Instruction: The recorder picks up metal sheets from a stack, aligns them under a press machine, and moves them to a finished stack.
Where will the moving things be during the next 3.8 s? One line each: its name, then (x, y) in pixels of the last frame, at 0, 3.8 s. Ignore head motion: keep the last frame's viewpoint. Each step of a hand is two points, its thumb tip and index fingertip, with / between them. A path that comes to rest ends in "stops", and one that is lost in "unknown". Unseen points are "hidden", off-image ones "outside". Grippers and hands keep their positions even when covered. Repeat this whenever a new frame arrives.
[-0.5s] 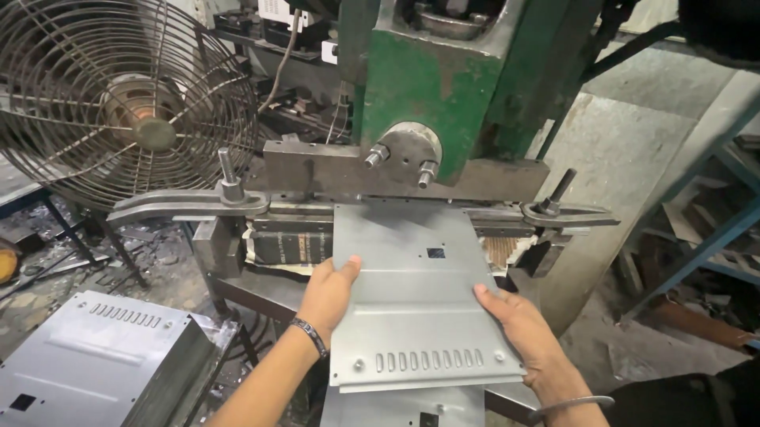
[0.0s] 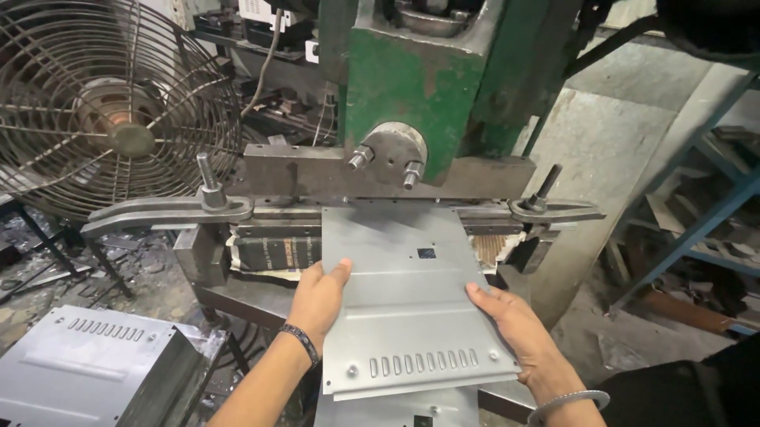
vented gray metal sheet: (407, 292) outside
vented gray metal sheet: (57, 385) (268, 390)
left hand: (347, 261)/(358, 262) (145, 374)/(168, 360)
right hand: (471, 285)/(454, 294) (464, 403)/(413, 403)

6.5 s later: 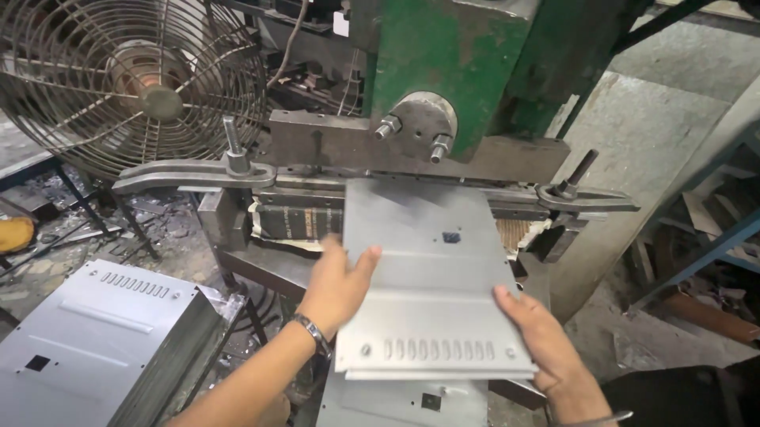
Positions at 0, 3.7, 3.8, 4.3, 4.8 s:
vented gray metal sheet: (427, 270) (394, 392) stops
vented gray metal sheet: (83, 346) (266, 348) (336, 332) (421, 275) (424, 275)
left hand: (377, 246)/(337, 227) (161, 356)/(184, 347) (266, 317)/(291, 312) (361, 253)/(369, 267) (362, 250)/(369, 266)
right hand: (498, 292)/(477, 305) (475, 366)/(436, 368) (470, 320)/(446, 333) (489, 263)/(482, 268) (489, 263)/(482, 269)

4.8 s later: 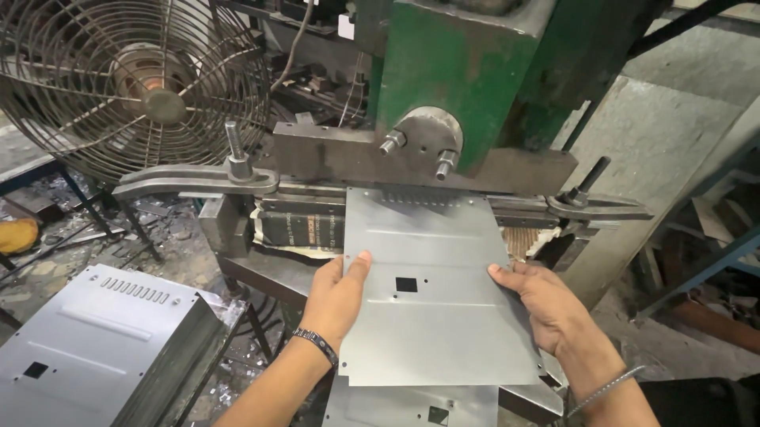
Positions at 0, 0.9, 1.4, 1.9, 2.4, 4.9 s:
vented gray metal sheet: (429, 280) (334, 380) (418, 298) (429, 277) (433, 274) (396, 412)
left hand: (365, 254)/(372, 270) (404, 346)/(345, 328) (375, 270)/(311, 225) (366, 253)/(342, 250) (370, 252)/(349, 247) (65, 284)/(31, 292)
right hand: (492, 267)/(486, 273) (538, 333)/(464, 352) (495, 321)/(476, 316) (504, 289)/(481, 290) (505, 286)/(482, 289) unknown

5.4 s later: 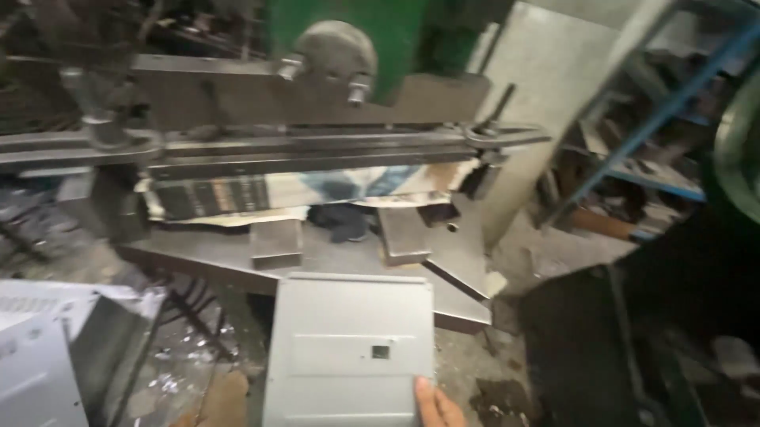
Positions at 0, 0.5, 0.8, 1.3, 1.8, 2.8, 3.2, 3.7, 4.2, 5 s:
vented gray metal sheet: (60, 354) (115, 333) (368, 278) (402, 238) (403, 236) (354, 323) (297, 321) (398, 259) (403, 229) (387, 231)
right hand: (432, 387)/(417, 384) (468, 372)/(455, 370) (452, 274)/(429, 277) (464, 228)/(452, 235) (465, 227)/(453, 235) (480, 329)/(442, 312) (404, 347)/(381, 328) (469, 258)/(443, 262) (471, 222)/(452, 231) (455, 222)/(436, 231)

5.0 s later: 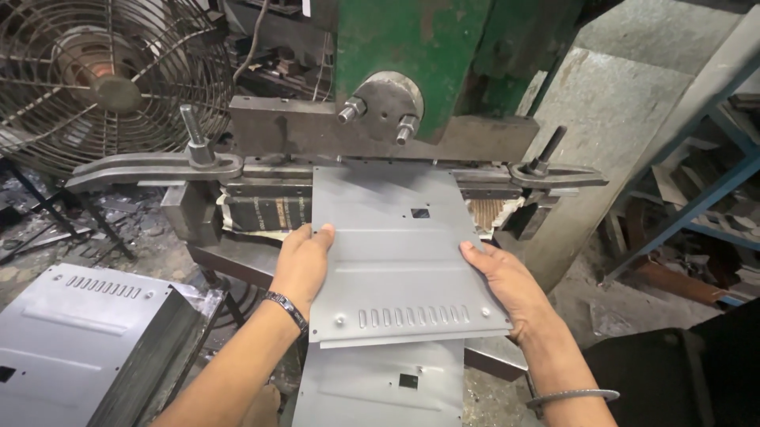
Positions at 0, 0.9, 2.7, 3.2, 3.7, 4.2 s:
vented gray metal sheet: (398, 249) (392, 346) (342, 369) stops
vented gray metal sheet: (57, 353) (57, 353) (57, 353) outside (215, 352) (390, 261)
left hand: (330, 227)/(336, 234) (321, 348)/(298, 320) (88, 348)/(38, 343) outside (119, 391)/(149, 386) (333, 255)/(344, 274)
right hand: (465, 244)/(447, 253) (453, 386)/(491, 361) unknown

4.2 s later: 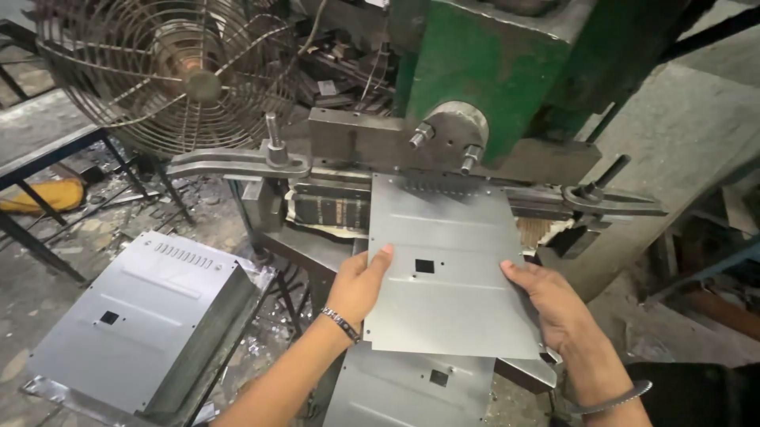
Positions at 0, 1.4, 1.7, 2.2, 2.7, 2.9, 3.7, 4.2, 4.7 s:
vented gray metal sheet: (446, 261) (439, 305) (383, 368) (428, 297) (451, 256) (451, 256) (445, 262) (421, 353) (407, 374)
left hand: (389, 247)/(396, 266) (363, 280)/(370, 288) (439, 294)/(394, 291) (397, 256)/(358, 218) (395, 220)/(390, 239) (394, 221)/(391, 237) (394, 222)/(393, 232) (378, 318)/(352, 291) (259, 253)/(237, 240)
right hand: (507, 263)/(495, 270) (505, 328)/(502, 316) (534, 349)/(474, 335) (504, 295)/(482, 295) (518, 253)/(502, 257) (519, 251)/(503, 258) (519, 251)/(503, 252) (477, 374)/(511, 361) (481, 392)/(517, 386)

